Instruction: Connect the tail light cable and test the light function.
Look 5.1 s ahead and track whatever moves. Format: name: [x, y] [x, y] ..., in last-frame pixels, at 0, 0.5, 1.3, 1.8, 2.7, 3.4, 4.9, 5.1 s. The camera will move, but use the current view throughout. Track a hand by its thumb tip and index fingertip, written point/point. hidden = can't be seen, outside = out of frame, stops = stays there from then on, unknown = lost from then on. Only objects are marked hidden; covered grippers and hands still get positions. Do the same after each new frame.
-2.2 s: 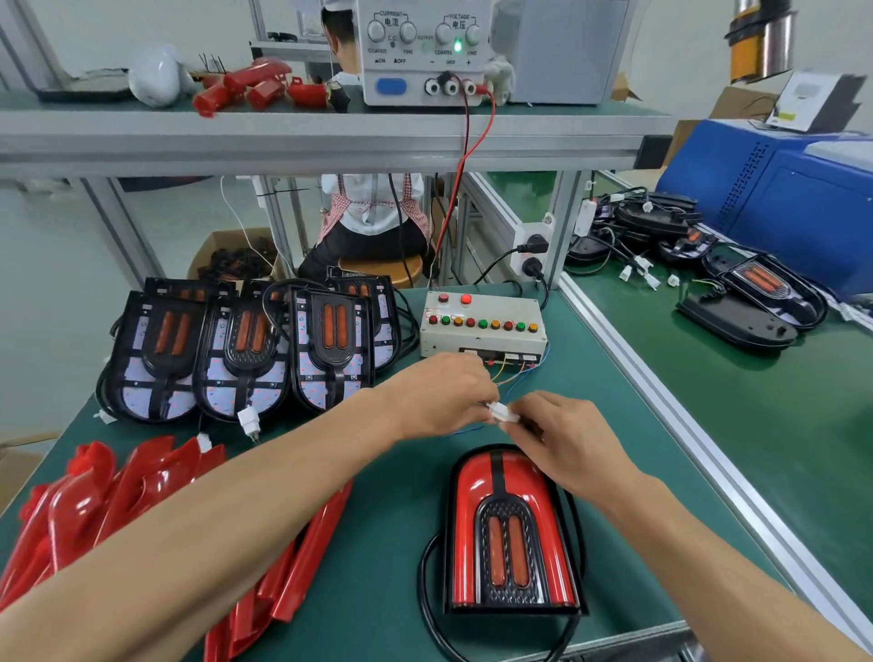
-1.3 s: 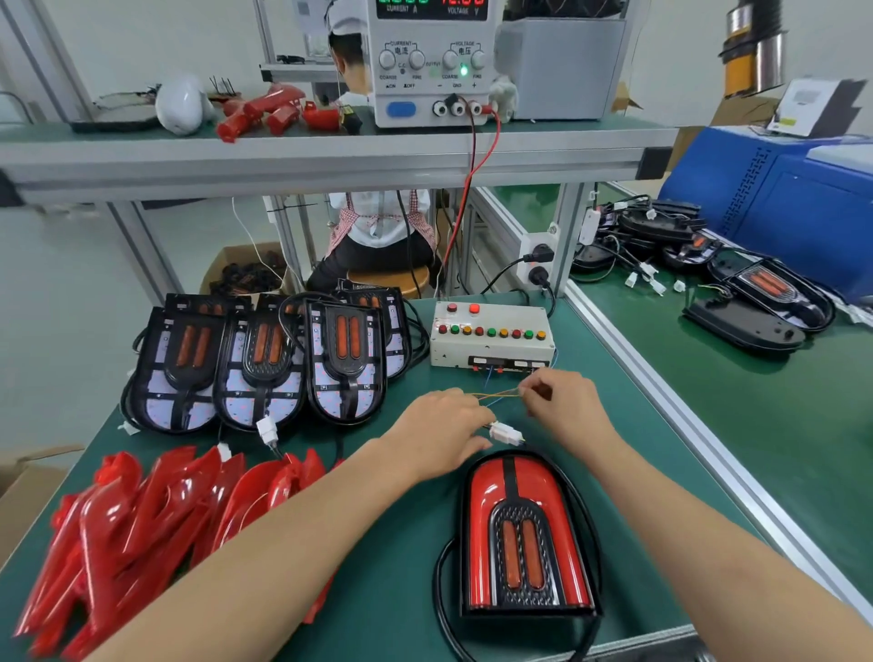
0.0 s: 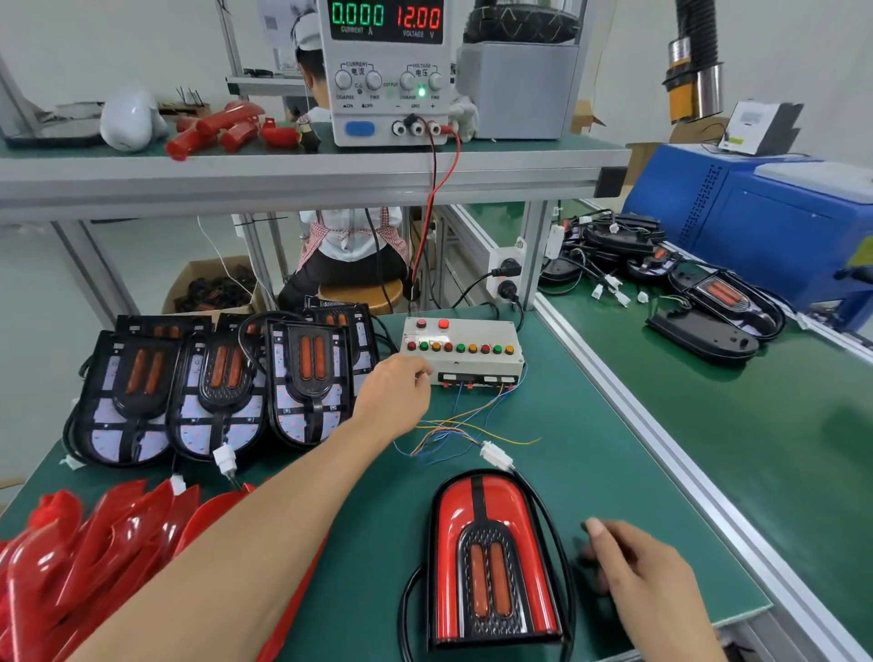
left hand: [416, 375]/[429, 373] [398, 371]/[414, 346] [396, 381]/[417, 351] [396, 379]/[413, 352] [409, 377]/[436, 342] [410, 378]/[435, 343] [471, 372]/[498, 344] [472, 373]/[499, 343]
right hand: [587, 525]/[578, 547] [537, 603]/[531, 627] [557, 599]/[527, 613] [559, 601]/[530, 608] [554, 597]/[530, 622] [560, 602]/[529, 618] [559, 598]/[530, 614] [559, 594]/[530, 614]

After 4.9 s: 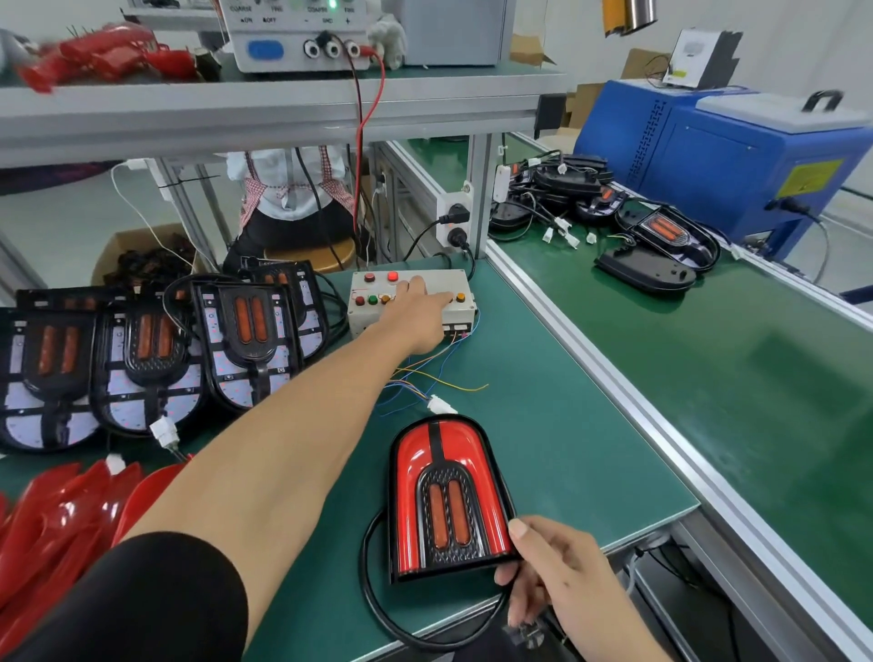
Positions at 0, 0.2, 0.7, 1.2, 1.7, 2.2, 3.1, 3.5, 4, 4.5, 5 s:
colored test wires with white plug: [412, 382] [412, 382] [426, 393] [450, 383] [451, 386] [452, 388] [451, 388] [444, 388] [411, 386] stops
left hand: [422, 323]/[448, 292] [423, 323]/[449, 291] [425, 403]/[436, 385] [452, 393]/[459, 380] [453, 397]/[456, 383] [456, 402]/[453, 390] [452, 397]/[452, 390] [442, 403]/[445, 389] [430, 322]/[439, 323] [430, 328]/[438, 329] [424, 328]/[435, 332]
right hand: [509, 522]/[484, 540] [508, 518]/[484, 540] [516, 517]/[513, 560] [481, 395]/[479, 377] [466, 404]/[476, 409] [466, 406]/[477, 409] [461, 405]/[471, 411] [481, 382]/[477, 381] [499, 394]/[509, 362] [484, 390]/[490, 392] [489, 392]/[488, 394]

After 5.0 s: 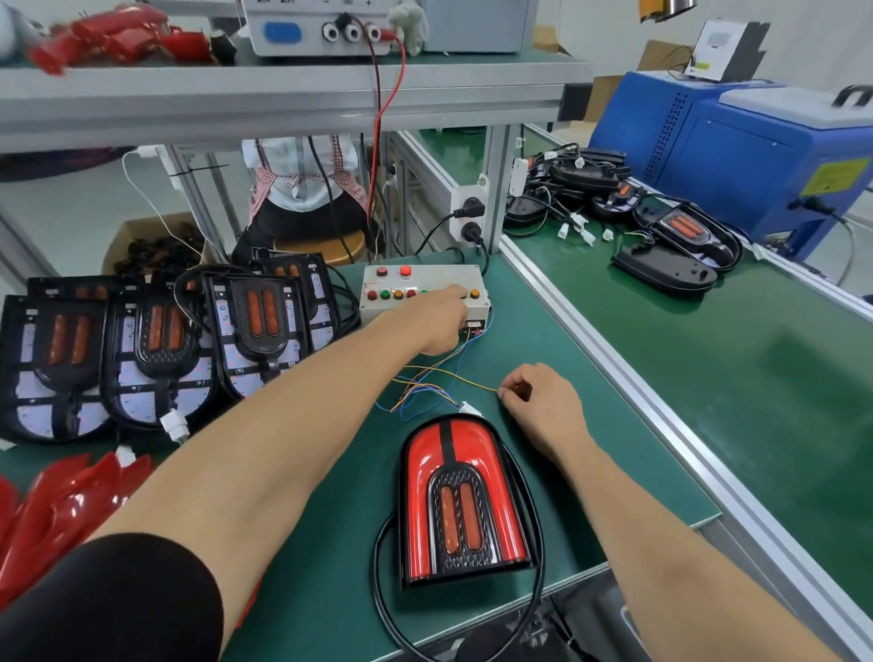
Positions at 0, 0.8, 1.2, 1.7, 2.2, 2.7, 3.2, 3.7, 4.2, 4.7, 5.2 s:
red tail light with black cable: [461, 501] [461, 501] [461, 501] [461, 501] [457, 498] [447, 501] [393, 555] [397, 539] [388, 549] stops
colored test wires with white plug: [423, 384] [450, 387] [443, 394] [443, 394] [443, 394] [443, 394] [443, 394] [443, 394] [471, 417] [490, 423] [473, 442]
left hand: [437, 325]/[448, 329] [434, 323]/[460, 325] [433, 324]/[455, 331] [438, 324]/[459, 331] [421, 399]/[416, 419] [383, 449]/[366, 420] [314, 484]/[350, 476] [350, 473]/[337, 482] [472, 429]/[483, 405] [504, 446]/[506, 429] [485, 466]/[484, 454]
right hand: [503, 392]/[502, 394] [596, 401]/[594, 403] [582, 403]/[590, 390] [596, 403]/[596, 398] [500, 507]/[502, 527] [511, 520]/[486, 531] [454, 535]/[454, 588] [457, 508]/[482, 575] [490, 448]/[504, 451] [497, 457]/[509, 465] [500, 495]/[537, 515]

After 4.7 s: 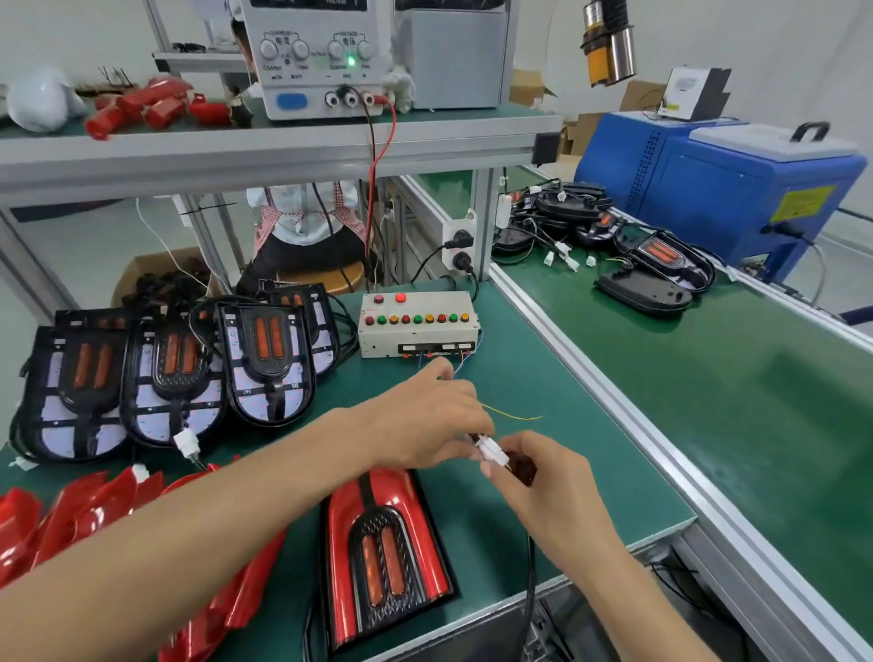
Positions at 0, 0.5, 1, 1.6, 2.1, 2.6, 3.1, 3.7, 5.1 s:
colored test wires with white plug: [475, 431] [460, 450] [449, 452] [454, 459] [457, 454] [460, 454] [461, 455] [459, 456] [465, 450]
left hand: [488, 453]/[491, 438] [472, 472]/[471, 461] [454, 465]/[457, 454] [454, 471]/[458, 460] [458, 466]/[462, 456] [460, 465]/[461, 455] [462, 468]/[465, 455] [460, 470]/[463, 459] [468, 466]/[471, 458]
right hand: [482, 463]/[493, 470] [485, 497]/[519, 515] [479, 499]/[502, 516] [472, 500]/[501, 516] [479, 494]/[509, 511] [479, 494]/[508, 512] [476, 497]/[503, 516] [479, 498]/[509, 513] [484, 487]/[499, 498]

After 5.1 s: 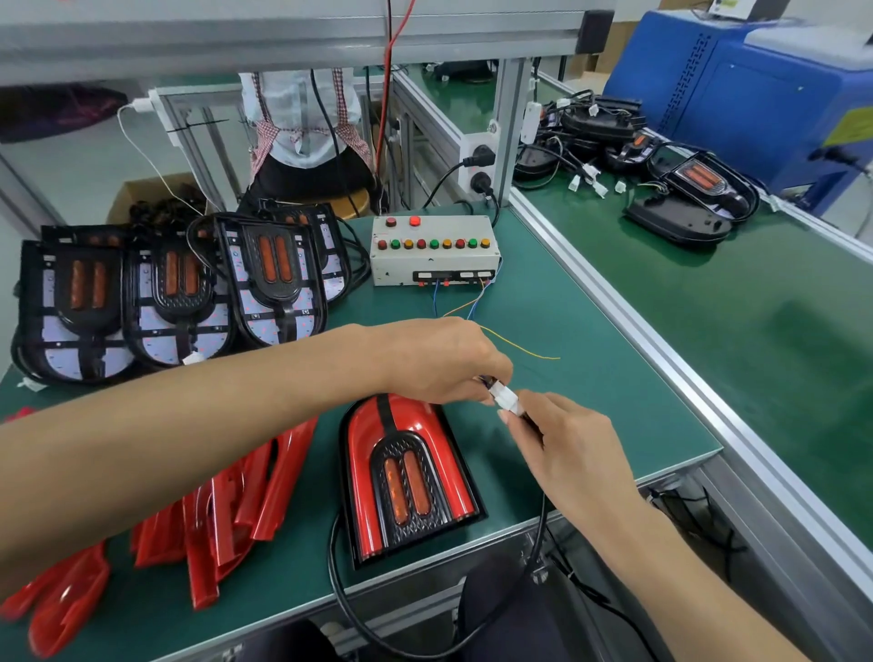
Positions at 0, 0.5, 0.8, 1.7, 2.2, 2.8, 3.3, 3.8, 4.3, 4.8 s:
colored test wires with white plug: [487, 379] [482, 380] [490, 386] [448, 348] [448, 348] [448, 348] [448, 348] [448, 348] [462, 319] [472, 323]
left hand: [493, 394]/[495, 386] [489, 391]/[487, 384] [495, 392]/[483, 385] [480, 255]/[471, 266] [466, 271]/[463, 285] [465, 275]/[464, 285] [457, 279]/[458, 290] [423, 303]/[423, 321] [492, 395]/[507, 392] [485, 390]/[493, 393]
right hand: [509, 415]/[525, 426] [507, 411]/[523, 424] [507, 422]/[521, 430] [496, 410]/[510, 423] [505, 407]/[510, 416] [502, 409]/[512, 418] [500, 409]/[513, 424] [494, 407]/[502, 415] [506, 411]/[509, 412] [502, 412]/[525, 430]

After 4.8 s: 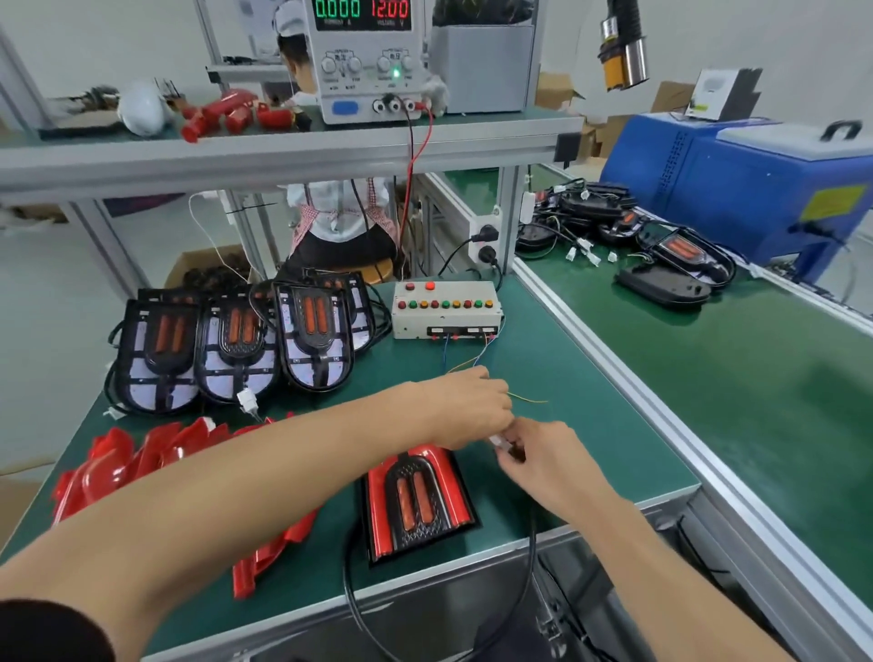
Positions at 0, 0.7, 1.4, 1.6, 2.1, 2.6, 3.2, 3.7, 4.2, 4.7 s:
red tail light with black cable: [415, 496] [415, 496] [416, 480] [420, 469] [424, 537] [418, 475] [389, 423] [387, 452] [439, 400] [569, 387]
colored test wires with white plug: [475, 369] [468, 411] [429, 380] stops
left hand: [484, 424]/[490, 426] [479, 402]/[473, 391] [374, 473]/[369, 496] [359, 446]/[392, 474] [385, 462]/[406, 470] [399, 438]/[399, 430] [324, 364]/[362, 393] [328, 390]/[341, 358] [373, 365]/[412, 364] [510, 349]/[539, 361]
right hand: [498, 441]/[517, 458] [498, 451]/[517, 470] [429, 404]/[437, 416] [440, 388]/[438, 406] [435, 308]/[424, 313] [379, 408]/[371, 413] [512, 301]/[471, 349] [520, 343]/[491, 343] [500, 322]/[476, 326] [648, 417]/[571, 402]

